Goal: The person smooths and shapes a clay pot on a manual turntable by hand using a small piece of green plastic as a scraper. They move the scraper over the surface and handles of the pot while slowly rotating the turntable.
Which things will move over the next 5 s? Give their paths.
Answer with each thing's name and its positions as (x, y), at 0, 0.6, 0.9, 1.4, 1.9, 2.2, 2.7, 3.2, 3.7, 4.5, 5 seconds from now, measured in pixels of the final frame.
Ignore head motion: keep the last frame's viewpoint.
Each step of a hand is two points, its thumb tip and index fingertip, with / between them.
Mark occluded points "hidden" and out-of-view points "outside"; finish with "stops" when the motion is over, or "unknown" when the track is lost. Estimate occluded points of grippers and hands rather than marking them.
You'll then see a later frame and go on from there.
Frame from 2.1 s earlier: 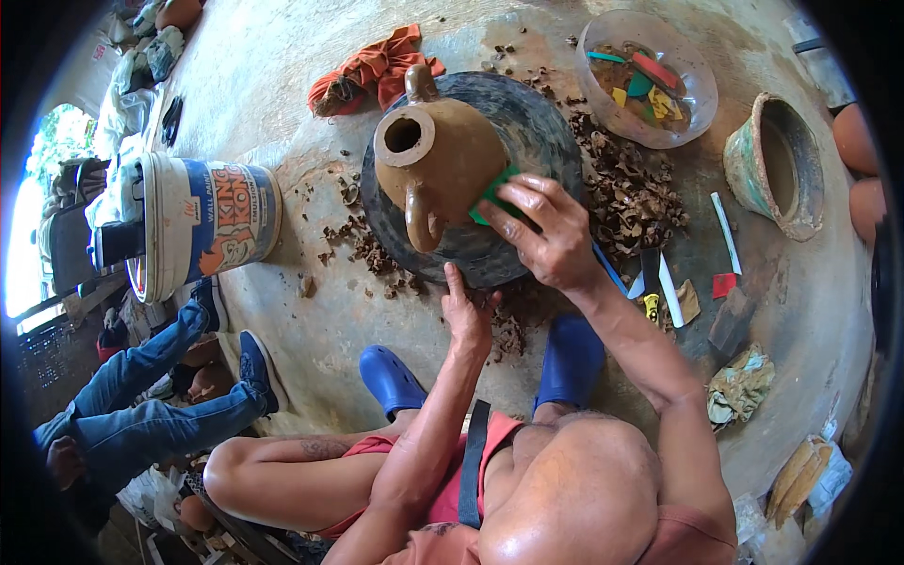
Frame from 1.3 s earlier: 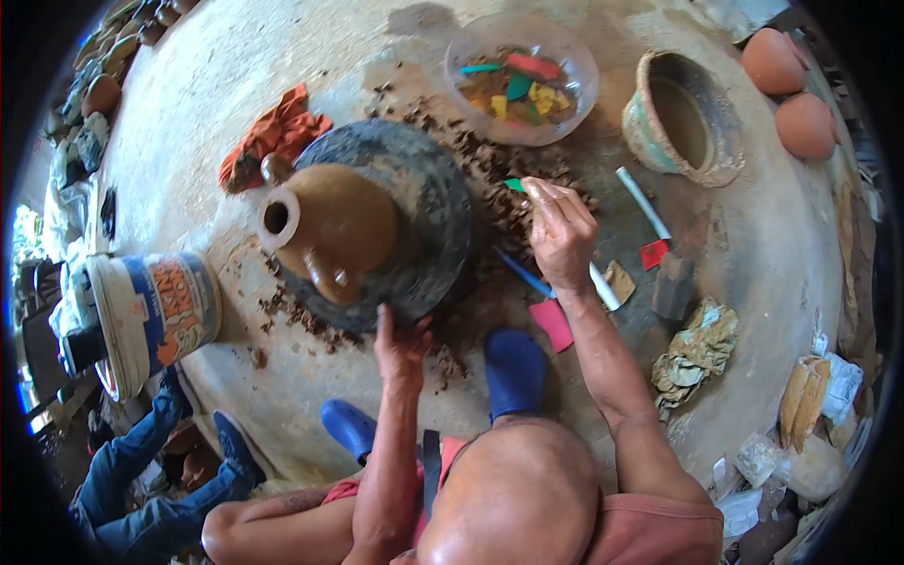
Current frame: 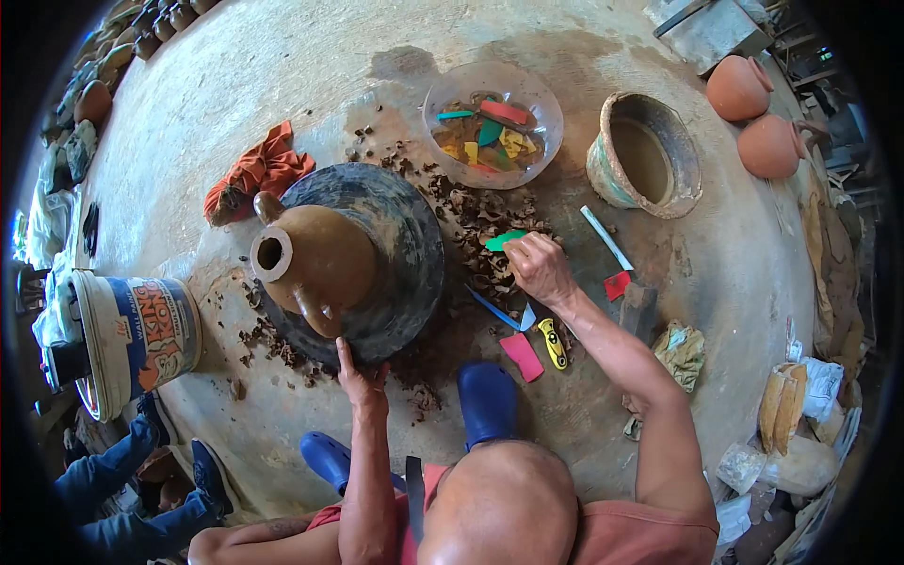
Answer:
green plastic scraper: (504, 242) (510, 240) (514, 234) (589, 260) (592, 277) stops
pale blue triangular scraper: (527, 316) (527, 316) (527, 316) (527, 316) (545, 316) (558, 316) (581, 315) (549, 224) (512, 140) (550, 152) (573, 205)
small brown clay lump: (484, 343) (484, 343) (484, 343) (484, 343) (484, 343) (484, 343) (484, 343) (484, 343) (484, 343) (484, 343) (475, 367)
left hand: (338, 341)/(352, 337) (342, 340)/(355, 336) (338, 338)/(353, 335) (286, 336)/(299, 331) (272, 322)/(279, 312) (275, 318)/(276, 323) (282, 310)/(286, 304) (287, 283)/(291, 275) (273, 260)/(279, 259) (289, 345)/(282, 350) (470, 388)/(489, 371)
right hand: (518, 256)/(513, 249) (520, 249)/(517, 245) (534, 244)/(532, 242) (602, 257)/(600, 244) (520, 327)/(517, 319) (523, 320)/(526, 317) (579, 337)/(584, 326) (624, 287)/(620, 274) (537, 146)/(531, 142) (554, 145)/(562, 137) (579, 196)/(584, 186)

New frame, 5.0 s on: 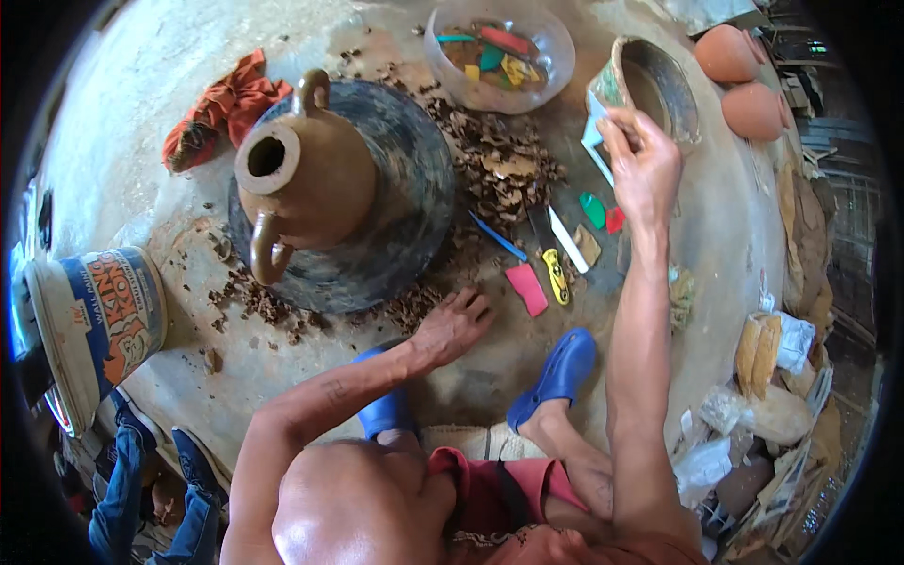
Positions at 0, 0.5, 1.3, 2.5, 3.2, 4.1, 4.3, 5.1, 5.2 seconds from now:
pale blue triangular scraper: (593, 129) (625, 151) (629, 190) (593, 201) (622, 178) (584, 162) (571, 169) (508, 40) (501, 29)
small brown clay lump: (479, 302) (485, 297) (476, 294) (514, 229) hidden hidden hidden hidden hidden
left hand: (470, 328)/(489, 308) (485, 295)/(484, 266) (477, 254)/(488, 269) (505, 227)/(511, 184) unknown
right hand: (600, 120)/(602, 111) (633, 156)/(637, 147) (638, 197)/(643, 188) (601, 205)/(603, 199) (633, 192)/(634, 187) (601, 179)/(604, 173) (586, 172)/(589, 165) (521, 61)/(518, 62) (520, 39)/(515, 37)

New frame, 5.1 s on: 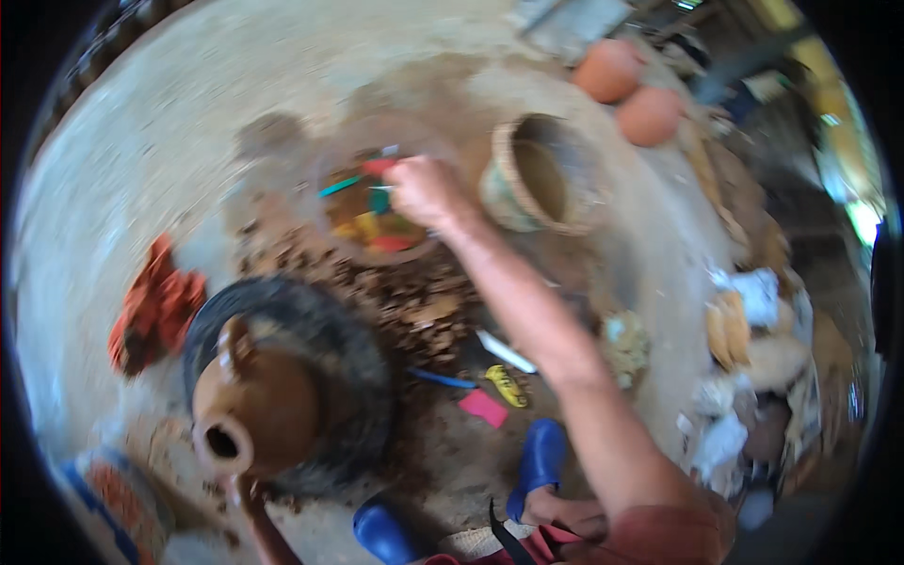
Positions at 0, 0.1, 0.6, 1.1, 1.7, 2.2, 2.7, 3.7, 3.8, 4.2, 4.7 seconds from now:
brown two-handled clay pot: (257, 410) (257, 410) (227, 425) (249, 404) (242, 416) (238, 431) (234, 436) (236, 445) (238, 444) stops
round black turntable: (290, 386) (290, 386) (263, 401) (280, 384) (274, 392) (271, 400) (269, 402) (271, 406) stops
pale blue triangular scraper: (387, 176) (377, 163) (323, 375) (273, 362) (303, 370) (295, 385) (267, 420) (315, 438) (302, 429) (308, 438) (309, 379)
left hand: (253, 453)/(237, 440) (247, 451)/(234, 440) (208, 421)/(183, 404) (248, 421)/(200, 394) (219, 407)/(195, 397) (207, 422)/(204, 415) (223, 445)/(218, 442) (242, 462)/(232, 456) (245, 464)/(232, 458) (263, 469)/(247, 459) (225, 456)/(229, 438)
right hand: (407, 187)/(404, 187) (398, 170)/(393, 167) (334, 363)/(333, 360) (285, 366)/(279, 357) (315, 375)/(311, 365) (301, 384)/(294, 377) (271, 413)/(270, 407) (332, 442)/(315, 440) (323, 438)/(305, 436) (326, 442)/(309, 439) (330, 388)/(317, 376)

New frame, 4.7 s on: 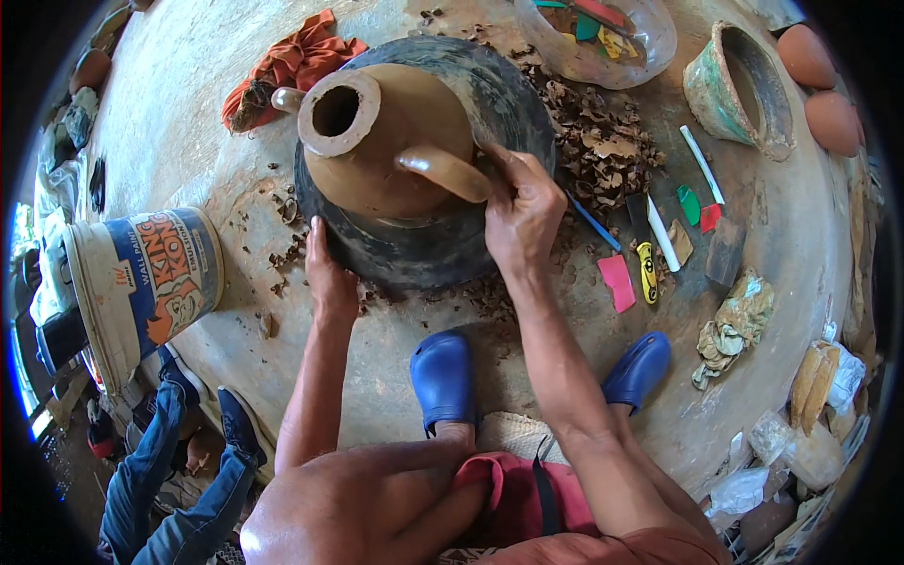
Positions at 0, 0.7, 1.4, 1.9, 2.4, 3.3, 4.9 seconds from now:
pale blue triangular scraper: (480, 144) (473, 139) (460, 124) (503, 128) (457, 210) (503, 110) (439, 205)
left hand: (323, 225)/(335, 214) (343, 244)/(341, 236) (337, 228)/(338, 219) (354, 253)/(358, 243) (377, 264)/(384, 254) (318, 203)/(329, 191) (353, 237)/(371, 234)
right hand: (498, 165)/(491, 143) (508, 155)/(504, 130) (496, 140)/(487, 119) (512, 157)/(500, 128) (484, 210)/(476, 193) (519, 120)/(512, 102) (478, 198)/(467, 178)

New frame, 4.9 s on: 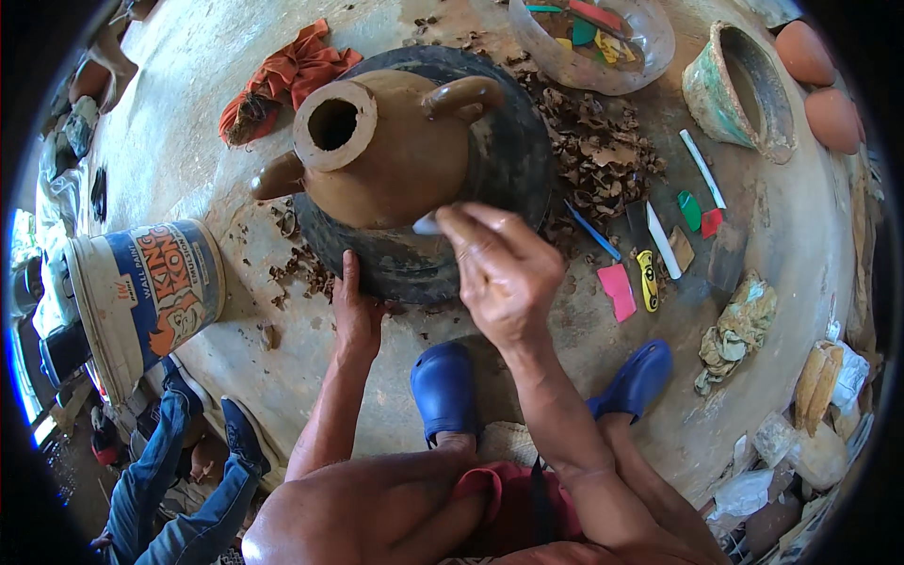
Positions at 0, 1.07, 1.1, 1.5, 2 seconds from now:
brown two-handled clay pot: (383, 148) (370, 153) (375, 152) (370, 147) (363, 153)
pale blue triangular scraper: (428, 223) (423, 165) (422, 182) (488, 132) (437, 225)
left hand: (347, 252)/(367, 248) (342, 261)/(353, 257) (347, 261)/(358, 257) (329, 255)/(350, 243) (323, 245)/(332, 230)
right hand: (468, 215)/(456, 195) (455, 184)/(445, 159) (450, 201)/(440, 174) (502, 148)/(494, 126) (471, 222)/(458, 211)

